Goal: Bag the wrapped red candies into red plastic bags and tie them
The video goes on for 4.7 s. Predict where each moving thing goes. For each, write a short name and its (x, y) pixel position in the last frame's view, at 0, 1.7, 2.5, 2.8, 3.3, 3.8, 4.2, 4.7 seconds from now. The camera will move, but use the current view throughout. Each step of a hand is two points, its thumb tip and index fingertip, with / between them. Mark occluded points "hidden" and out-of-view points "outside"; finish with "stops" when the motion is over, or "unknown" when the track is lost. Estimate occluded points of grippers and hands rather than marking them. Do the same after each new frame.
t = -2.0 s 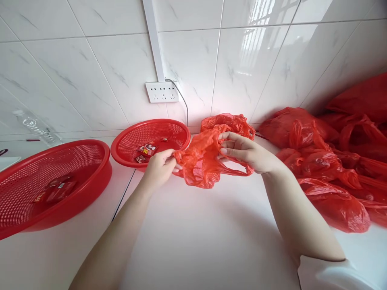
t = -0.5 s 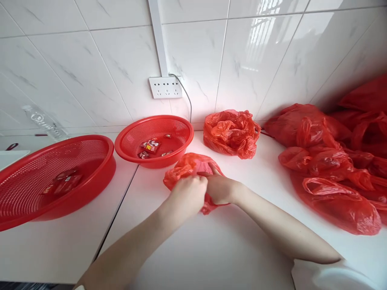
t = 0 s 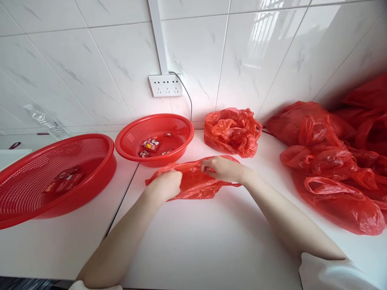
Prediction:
red plastic bag: (195, 180) (186, 207) (195, 190) stops
red plastic colander: (155, 139) (157, 138) (154, 125) (181, 129) (174, 125) (172, 126) (170, 126) (165, 124)
snack packet with yellow label: (151, 145) (151, 145) (151, 145) (174, 153) (188, 135) (194, 132) (197, 134) (191, 158)
left hand: (184, 176)/(184, 176) (151, 161)/(159, 160) (157, 167)/(164, 159) (173, 176)/(179, 165) (171, 173)/(177, 164) (169, 172)/(176, 165) (168, 171)/(174, 164) (166, 170)/(172, 163)
right hand: (211, 173)/(206, 174) (200, 192)/(189, 181) (189, 178)/(180, 171) (182, 156)/(175, 141) (188, 147)/(189, 149) (192, 139)/(190, 140) (202, 125)/(195, 132) (192, 155)/(193, 161)

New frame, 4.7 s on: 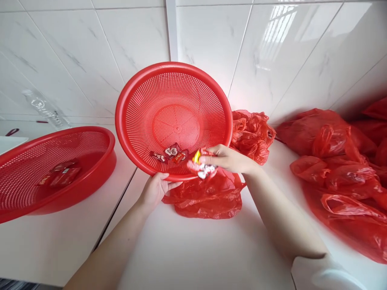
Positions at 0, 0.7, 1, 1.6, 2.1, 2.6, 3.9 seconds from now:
red plastic colander: (174, 122) (184, 124) (175, 123) (179, 122) (166, 117) (188, 121) (195, 120)
snack packet with yellow label: (202, 164) (213, 194) stops
square dark red and white candy: (172, 151) (172, 151) (172, 151) (172, 151) (172, 151) (187, 160) hidden
narrow dark red and white candy: (158, 156) (158, 156) (158, 156) (158, 156) (158, 156) (158, 156) (188, 170)
small red and gold candy: (181, 157) (186, 163) (192, 173) (192, 189) (192, 189) hidden hidden
small dark red candy: hidden hidden hidden (196, 156) (202, 165) hidden hidden
left hand: (170, 172)/(176, 165) (180, 178)/(184, 169) (175, 176)/(181, 168) (177, 177)/(181, 170) (167, 170)/(172, 164) (180, 179)/(186, 170) (184, 184)/(187, 168)
right hand: (202, 160)/(202, 165) (196, 165)/(186, 159) (191, 180)/(182, 174) (198, 160)/(193, 153) (202, 168)/(191, 170) (197, 166)/(188, 157) (187, 174)/(177, 165)

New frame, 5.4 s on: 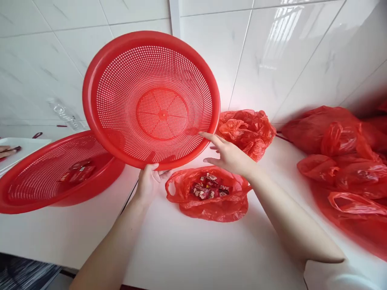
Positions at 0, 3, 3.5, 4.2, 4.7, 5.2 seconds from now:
red plastic bag: (210, 197) (210, 189) (219, 192) (203, 187) (211, 183) (208, 187)
red plastic colander: (154, 103) (57, 172) stops
left hand: (161, 163)/(165, 155) (156, 145)/(161, 149) (222, 149)/(220, 142) (215, 161)/(218, 165) (201, 147)/(207, 150) (201, 149)/(203, 146)
right hand: (205, 160)/(200, 138) (269, 141)/(266, 132) (216, 140)/(207, 122) (231, 182)/(230, 180) (217, 152)/(209, 133) (229, 142)/(230, 151)

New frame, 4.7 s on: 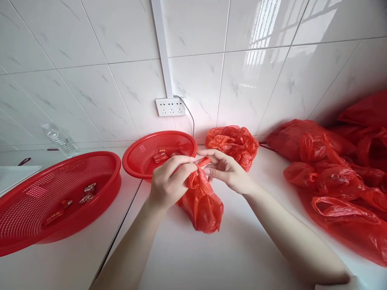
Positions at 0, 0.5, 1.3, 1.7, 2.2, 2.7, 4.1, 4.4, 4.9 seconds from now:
red plastic bag: (203, 201) (200, 205) (213, 184) (217, 214) (259, 180) (365, 176) hidden hidden hidden
red plastic bag: hidden hidden hidden hidden hidden hidden (245, 133) (222, 142) (203, 163)
bundle of red plastic bags: (233, 145) (233, 145) (233, 145) (233, 145) (233, 145) (233, 145) (233, 143) (232, 130) (249, 151)
left hand: (193, 168)/(197, 170) (193, 168)/(195, 166) (166, 178)/(152, 183) (171, 180)/(169, 180) (171, 175)/(169, 172) (171, 177)/(169, 174) (186, 181)/(183, 179) (210, 172)/(198, 146) (178, 164)/(185, 164)
right hand: (207, 170)/(199, 154) (216, 162)/(218, 169) (252, 135)/(271, 152) (216, 187)/(213, 174) (267, 171)/(247, 164) (374, 158)/outside (243, 137)/(282, 118) (223, 150)/(246, 125) (222, 157)/(223, 150)

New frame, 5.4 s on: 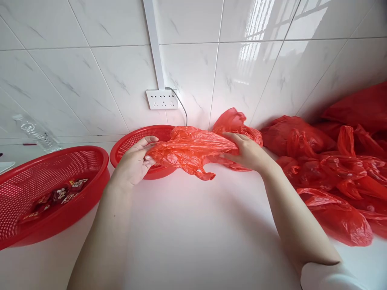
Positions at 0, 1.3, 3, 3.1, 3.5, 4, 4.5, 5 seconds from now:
red plastic colander: (145, 148) (145, 148) (145, 148) (145, 148) (145, 148) (152, 151) (165, 147) (167, 147)
red plastic bag: (190, 151) (224, 204) (190, 193) (189, 195) (186, 202) (181, 206) stops
small red and gold candy: hidden hidden hidden hidden hidden (159, 162) (159, 162) (181, 189)
left hand: (155, 154)/(158, 142) (218, 214)/(225, 222) (179, 199)/(185, 181) (174, 208)/(180, 183) (156, 177)/(168, 180) (157, 181)/(159, 177) (171, 191)/(177, 183) (171, 192)/(178, 188)
right hand: (223, 154)/(223, 135) (223, 183)/(241, 185) (209, 204)/(192, 176) (211, 203)/(195, 176) (206, 201)/(194, 185) (195, 185)/(190, 183) (184, 176)/(178, 174) (181, 193)/(174, 188)

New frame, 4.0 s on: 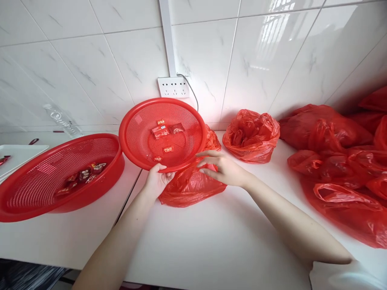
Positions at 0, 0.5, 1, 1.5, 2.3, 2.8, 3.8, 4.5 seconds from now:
red plastic colander: (163, 135) (179, 132) (180, 133) (180, 133) (187, 133) (182, 131) (185, 131) (169, 118)
red packet with round patterns: (177, 129) hidden hidden hidden (197, 160) (191, 165) (198, 151) (195, 164)
small red and gold candy: (169, 149) (169, 149) (190, 175) (196, 166) (207, 189) stops
left hand: (167, 166)/(169, 163) (180, 176)/(186, 169) (180, 177)/(186, 174) (180, 176)/(187, 169) (184, 180)/(190, 175) (180, 177)/(186, 172) (180, 178)/(186, 176) (173, 172)/(179, 167)
right hand: (204, 171)/(199, 169) (193, 162)/(187, 160) (190, 178)/(183, 174) (194, 174)/(191, 165) (202, 170)/(199, 162) (200, 185)/(189, 165) (203, 152)/(201, 152) (195, 165)/(197, 158)

